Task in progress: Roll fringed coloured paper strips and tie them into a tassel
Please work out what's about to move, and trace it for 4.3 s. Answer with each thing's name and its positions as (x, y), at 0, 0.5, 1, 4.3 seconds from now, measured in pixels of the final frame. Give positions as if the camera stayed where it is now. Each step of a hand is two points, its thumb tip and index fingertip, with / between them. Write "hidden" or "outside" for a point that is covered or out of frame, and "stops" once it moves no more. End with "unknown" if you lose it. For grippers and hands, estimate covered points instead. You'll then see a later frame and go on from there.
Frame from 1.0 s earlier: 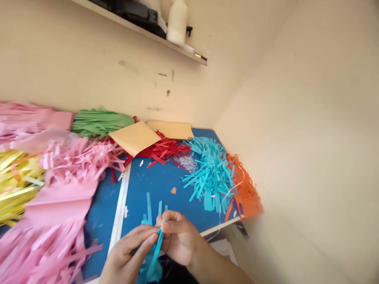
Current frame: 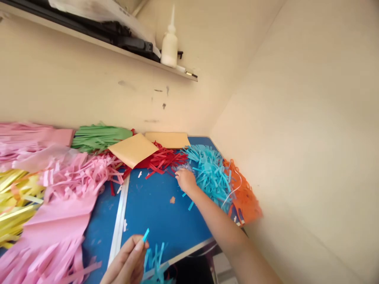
blue fringed paper tassel: (154, 265) (151, 261) (145, 255) outside
white string: (235, 189) (235, 189) (235, 189) (165, 242)
right hand: (177, 174)/(174, 176) (161, 238)/(157, 238) (170, 243)/(175, 236) (176, 241)/(175, 252)

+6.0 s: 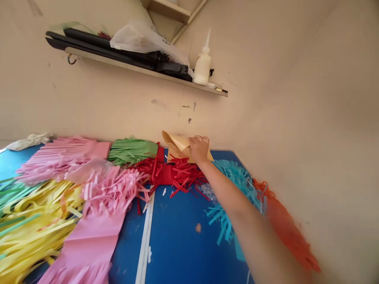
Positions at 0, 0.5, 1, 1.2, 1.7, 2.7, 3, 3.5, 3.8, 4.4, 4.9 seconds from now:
red fringed paper sheet: (163, 172) (163, 171) (164, 174) (164, 172) (181, 126) (158, 267) outside (200, 263) (187, 276) (188, 267) (185, 275)
folded tan paper sheet: (179, 144) (190, 155) stops
right hand: (190, 143)/(186, 140) (169, 183)/(168, 180) (169, 185)/(171, 182) (170, 178)/(173, 178) (190, 112)/(181, 112) outside (207, 255)/(187, 238) outside/(202, 274) outside/(197, 275) (204, 273)/(201, 272) outside

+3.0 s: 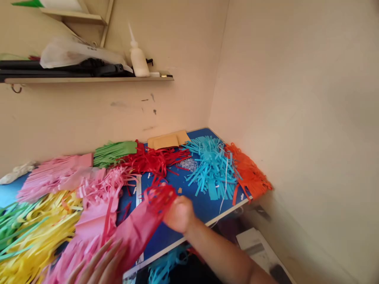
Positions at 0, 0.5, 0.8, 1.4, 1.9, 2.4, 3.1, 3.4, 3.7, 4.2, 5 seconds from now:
red fringed paper sheet: (139, 227) (173, 207) (164, 217) (169, 215) (166, 218) (168, 218) (170, 219) (173, 218) (169, 214) (171, 212) (171, 210)
right hand: (171, 198)/(156, 194) (181, 228)/(176, 213) (183, 217)/(175, 216) (183, 215)/(181, 216) (181, 222)/(177, 224) (189, 221)/(181, 218) (187, 206)/(183, 208) (195, 217)/(183, 207) (178, 215)/(179, 217) (179, 208)/(183, 209) (181, 202)/(185, 201)

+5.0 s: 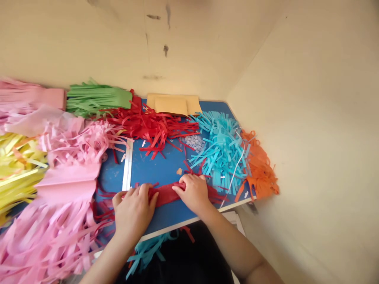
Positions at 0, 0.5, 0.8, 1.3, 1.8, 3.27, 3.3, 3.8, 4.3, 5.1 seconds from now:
red fringed paper sheet: (165, 194) (167, 192) (165, 193) (166, 190) (166, 189) (170, 192) (170, 193) (167, 191) (171, 194) (175, 194)
left hand: (155, 191)/(151, 189) (160, 207)/(163, 198) (153, 200)/(155, 198) (156, 189)/(150, 196) (154, 191)/(162, 189) (153, 193)/(160, 191) (153, 194)/(161, 192) (161, 195)/(165, 193) (156, 202)/(156, 200) (167, 198)/(170, 198)
right hand: (177, 185)/(183, 185) (187, 202)/(177, 195) (179, 197)/(179, 193) (177, 184)/(183, 188) (174, 189)/(175, 188) (183, 185)/(181, 186) (181, 186)/(180, 188) (171, 189)/(173, 190) (183, 191)/(187, 192) (181, 191)/(184, 194)

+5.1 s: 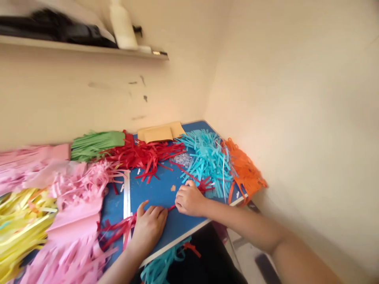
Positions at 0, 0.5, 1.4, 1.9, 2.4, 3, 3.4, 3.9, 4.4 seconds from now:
red fringed paper sheet: (171, 208) (165, 247) (148, 244) (158, 248) (159, 249) (157, 246) (156, 235) (167, 241) (178, 247)
white string: (224, 170) (224, 170) (224, 170) (224, 170) (224, 170) (224, 170) (224, 170) (222, 165) (211, 176)
left hand: (164, 212)/(168, 213) (154, 247)/(165, 241) (143, 227)/(150, 229) (160, 233)/(162, 231) (165, 237)/(168, 236) (168, 243)/(168, 236) (172, 236)/(178, 233) unknown
right hand: (177, 204)/(181, 207) (162, 243)/(168, 242) (170, 164)/(169, 166) (163, 230)/(166, 222) (172, 232)/(174, 228) (173, 234)/(171, 234) (180, 229)/(175, 232) (223, 148)/(222, 150) (191, 190)/(190, 194)

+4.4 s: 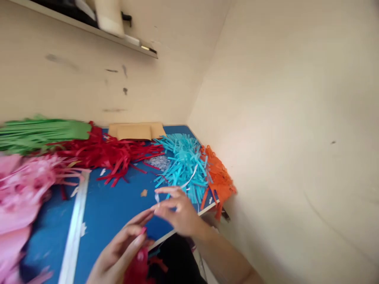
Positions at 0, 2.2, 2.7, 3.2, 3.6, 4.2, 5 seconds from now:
red fringed paper sheet: (139, 264) outside outside outside stops
pale pink fringed paper sheet: outside outside outside outside (109, 204) (120, 209) (121, 215)
white string: (187, 183) (206, 200) (205, 183) (201, 182) stops
left hand: (141, 238)/(142, 241) outside unknown
right hand: (164, 196)/(162, 201) (223, 136)/(226, 148) (202, 154)/(202, 155) (196, 155)/(199, 151) (139, 227)/(134, 222) (139, 222)/(133, 209) (140, 227)/(136, 214)

